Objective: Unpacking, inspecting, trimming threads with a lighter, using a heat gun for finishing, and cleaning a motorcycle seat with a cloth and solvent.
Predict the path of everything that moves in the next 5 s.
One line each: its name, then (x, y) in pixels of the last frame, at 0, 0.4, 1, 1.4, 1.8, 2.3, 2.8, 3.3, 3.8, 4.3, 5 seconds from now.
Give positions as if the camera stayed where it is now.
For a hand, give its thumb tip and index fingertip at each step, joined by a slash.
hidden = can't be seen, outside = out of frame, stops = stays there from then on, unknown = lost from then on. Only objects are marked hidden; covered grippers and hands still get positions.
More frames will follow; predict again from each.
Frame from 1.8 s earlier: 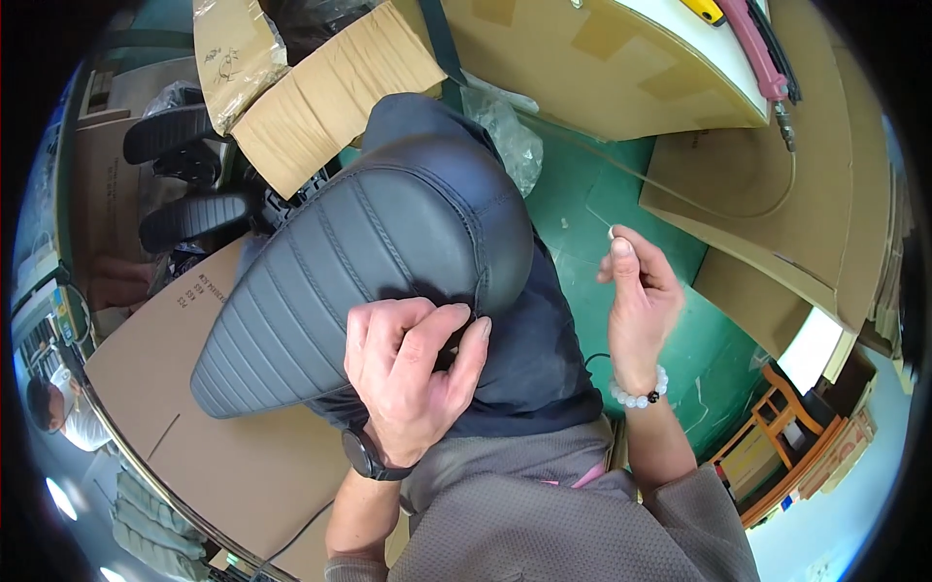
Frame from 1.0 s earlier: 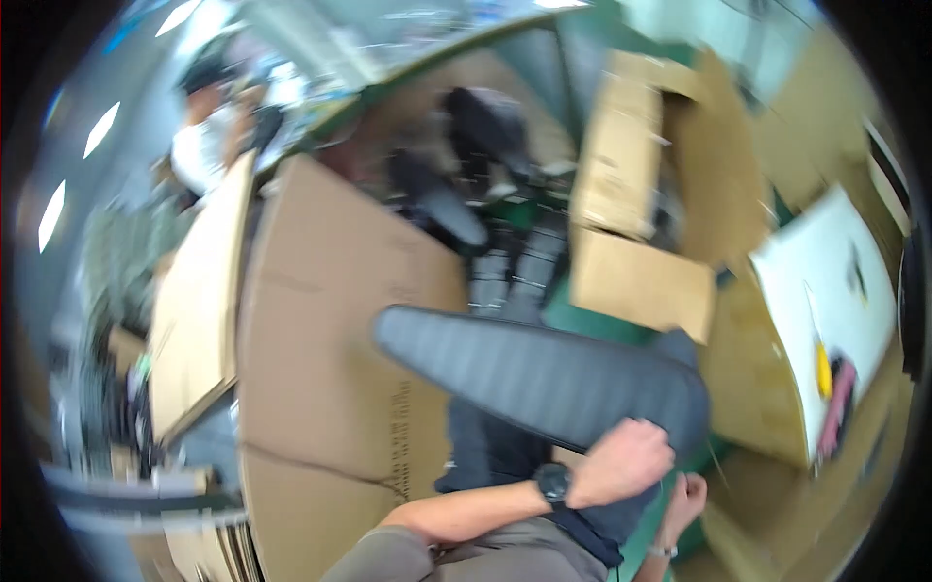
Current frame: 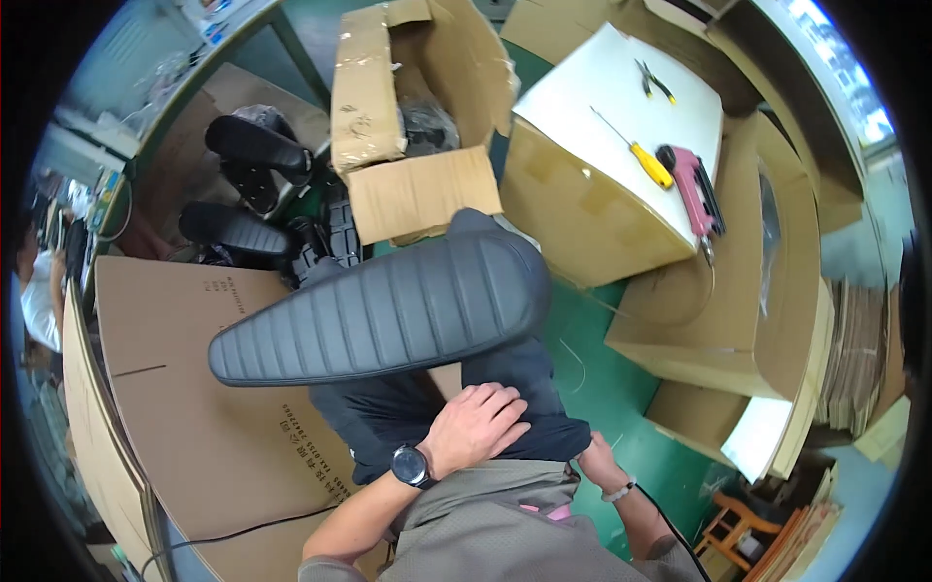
black ribbed motorcycle seat: (390, 310) (390, 310) (390, 310) (390, 310) (390, 310) (390, 310) (390, 310) (390, 310) (390, 310) (434, 320) (437, 317)
pink and white lighter: hidden hidden hidden hidden hidden hidden hidden hidden hidden (610, 455) (570, 334)
left hand: (519, 433)/(522, 406) (527, 405)/(518, 368) (527, 379)/(521, 364) (523, 372)/(515, 365) (523, 379)/(514, 375) (531, 392)/(529, 380) (531, 386)/(523, 382) (539, 398)/(534, 394) (504, 372)/(504, 352) (500, 365)/(516, 347) (506, 365)/(521, 350)
right hand: (561, 446)/(559, 457) (544, 448)/(541, 417) (532, 452)/(539, 416) (536, 456)/(545, 425) (538, 439)/(538, 415) (535, 431)/(535, 410) (539, 433)/(542, 414) (546, 436)/(551, 423) (561, 473)/(553, 459) (606, 458)/(615, 450) (537, 342)/(543, 331)

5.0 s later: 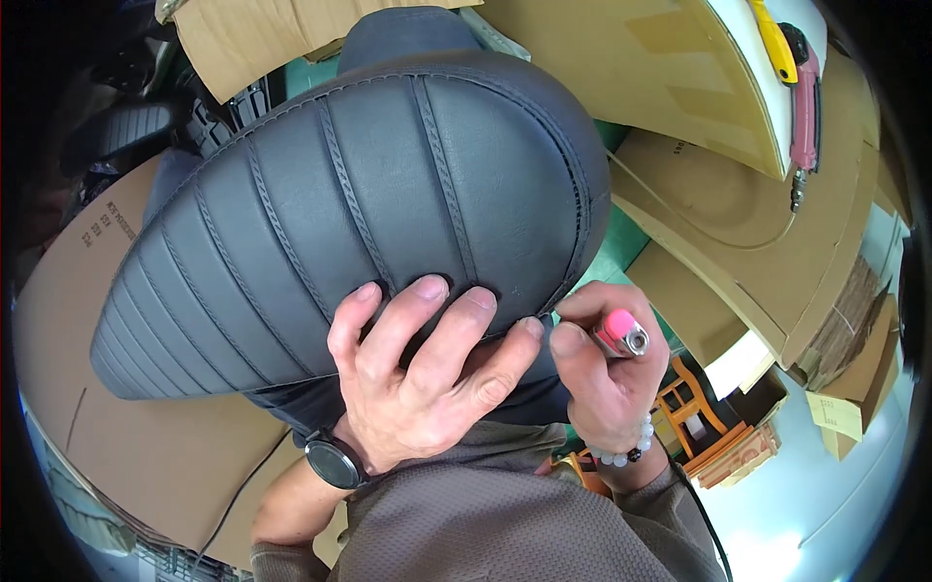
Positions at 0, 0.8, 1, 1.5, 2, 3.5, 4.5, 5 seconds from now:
pink and white lighter: (619, 335) (606, 287) (607, 282) (606, 313) (580, 336) (595, 315) (618, 235) (651, 204)
left hand: (485, 347)/(517, 337) (485, 340)/(515, 321) (480, 336)/(517, 320) (475, 334)/(483, 325) (481, 334)/(470, 323) (490, 325)/(443, 265) (483, 312)/(438, 253) (493, 312)/(445, 256)
right hand: (550, 327)/(567, 312) (542, 288)/(563, 280) (542, 288)/(556, 276) (633, 309)/(576, 296) (581, 326)/(547, 328) (614, 309)/(583, 292) (568, 233)/(612, 197) (591, 203)/(627, 173)

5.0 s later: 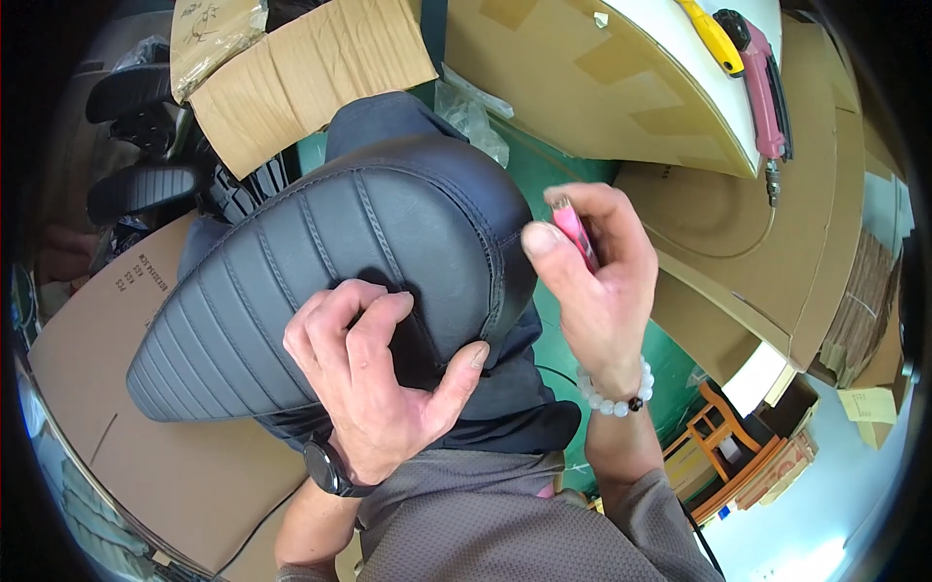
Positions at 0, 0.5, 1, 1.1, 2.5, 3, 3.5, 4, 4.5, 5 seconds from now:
black ribbed motorcycle seat: (332, 269) (347, 284) (324, 293) (309, 300) (216, 452) hidden hidden (104, 279) (90, 309) (199, 565)
pink and white lighter: (574, 233) (573, 259) (542, 312) (532, 323) (626, 293) (596, 331) hidden hidden hidden hidden
left hand: (456, 345)/(398, 299) (296, 329)/(232, 282) (207, 272)/(233, 212) (182, 266)/(219, 215) (124, 472)/(150, 440) (93, 514)/(89, 458) (71, 480)/(65, 414) (67, 329)/(70, 279) (92, 372)/(85, 322) outside/(249, 551)
right hand: (514, 243)/(551, 210) (551, 256)/(540, 254) (480, 359)/(475, 300) (452, 386)/(465, 329) (618, 375)/(537, 191) (615, 297)/(589, 321) (597, 347)/(591, 357) (584, 377)/(575, 374) (616, 270)/(608, 271) (481, 172)/(484, 177)

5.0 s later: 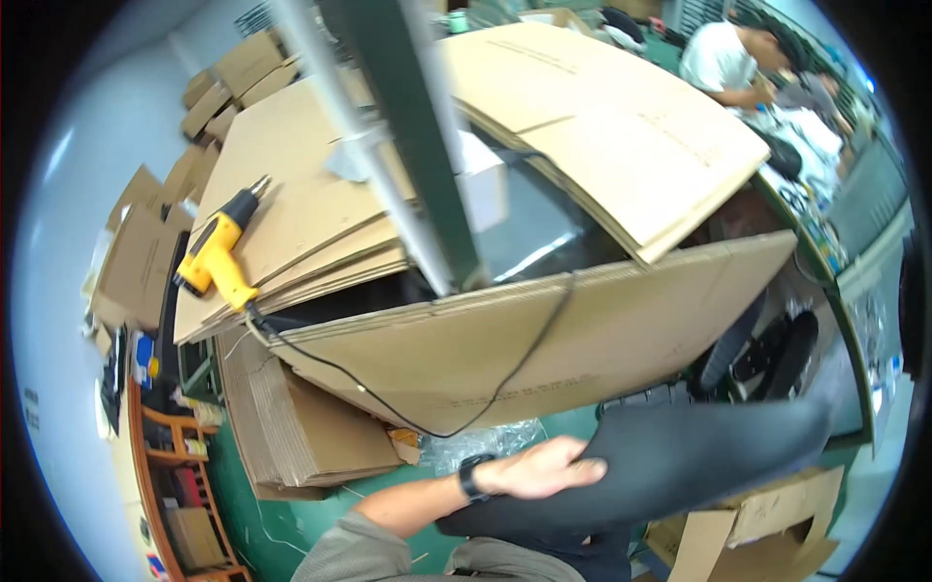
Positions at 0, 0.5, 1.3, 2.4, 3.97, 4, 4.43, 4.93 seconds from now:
black ribbed motorcycle seat: (663, 466) (451, 452) (229, 447) (240, 402) (252, 400) (251, 401) (258, 405) (264, 411)
yellow and black heat gun: (216, 250) (216, 250) (223, 247) (371, 394) (421, 394) (431, 402) (442, 495) (442, 384)
left hand: (603, 468)/(604, 475) (335, 522)/(365, 478) (243, 532)/(248, 494) (283, 491)/(279, 483) (295, 496)/(282, 482) (293, 496)/(282, 483) (288, 502)/(281, 487) (287, 506)/(282, 484)
right hand: outside (587, 478)/(580, 471) (245, 276)/(263, 247) (473, 577)/(454, 463) (517, 567)/(498, 472) (521, 566)/(504, 466) (529, 549)/(529, 458) (511, 574)/(535, 459)

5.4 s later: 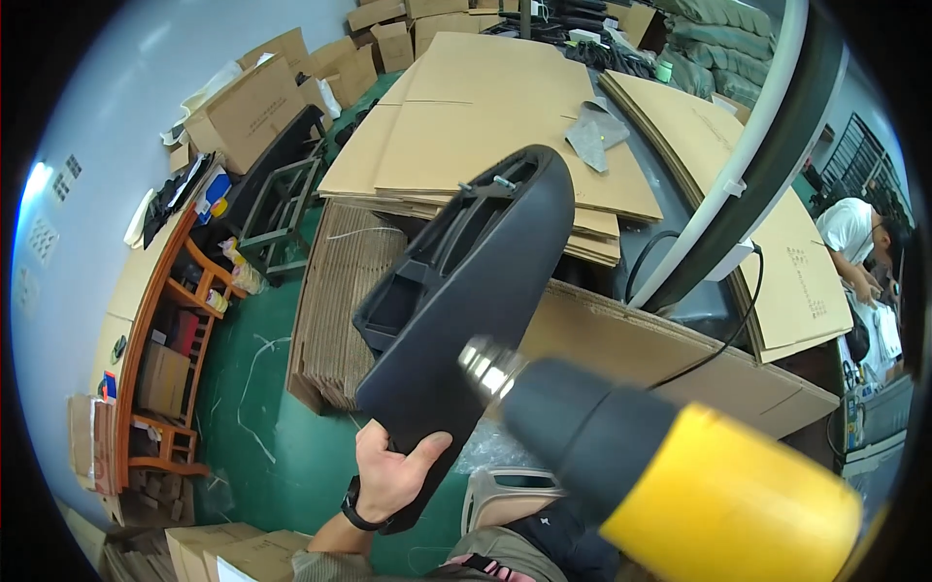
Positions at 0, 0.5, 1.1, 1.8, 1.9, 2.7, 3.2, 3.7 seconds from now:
black ribbed motorcycle seat: (463, 313) (453, 288) (442, 335) (456, 332) (456, 332) (447, 317) (429, 317) (353, 329)
yellow and black heat gun: (677, 473) (691, 446) (675, 462) (685, 481) (748, 422) (684, 467) (662, 469) (587, 171)
left hand: (443, 437)/(424, 412) (446, 433)/(425, 407) (359, 410)/(398, 377) (420, 431)/(415, 406) (419, 431)/(414, 406) (418, 438)/(405, 419) (373, 425)/(386, 400) (294, 393)/(336, 365)
right hand: (745, 538)/(711, 477) (691, 517)/(691, 481) (672, 529)/(669, 479) (744, 518)/(743, 451) (750, 514)/(743, 453) (693, 545)/(682, 497) (674, 542)/(684, 472) (582, 262)/(596, 202)

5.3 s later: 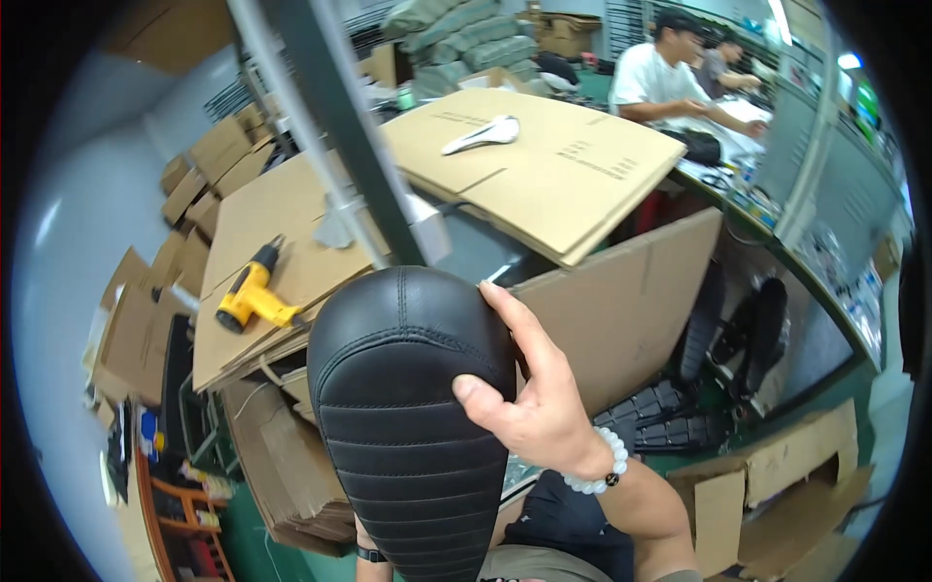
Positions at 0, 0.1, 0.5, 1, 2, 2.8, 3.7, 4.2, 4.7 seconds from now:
black ribbed motorcycle seat: (415, 415) (492, 399) (625, 410) (698, 421) (819, 462) outside hidden outside (729, 565)
clear plastic bag: hidden hidden hidden (765, 506) (765, 506) (765, 506) (823, 485) (728, 457) (745, 480)
left hand: (354, 348)/(395, 317) (390, 387)/(434, 362) (480, 425)/(528, 421) (584, 408)/(624, 416) (792, 458)/(798, 481) (746, 536)/(745, 529) (839, 451)/(840, 446) (732, 430)/(732, 429) (787, 464)/(786, 443)
right hand: (476, 387)/(501, 285) (562, 383)/(585, 291) (726, 420)/(750, 343) (774, 443)/(796, 397) (779, 539)/(801, 535) outside outside outside outside

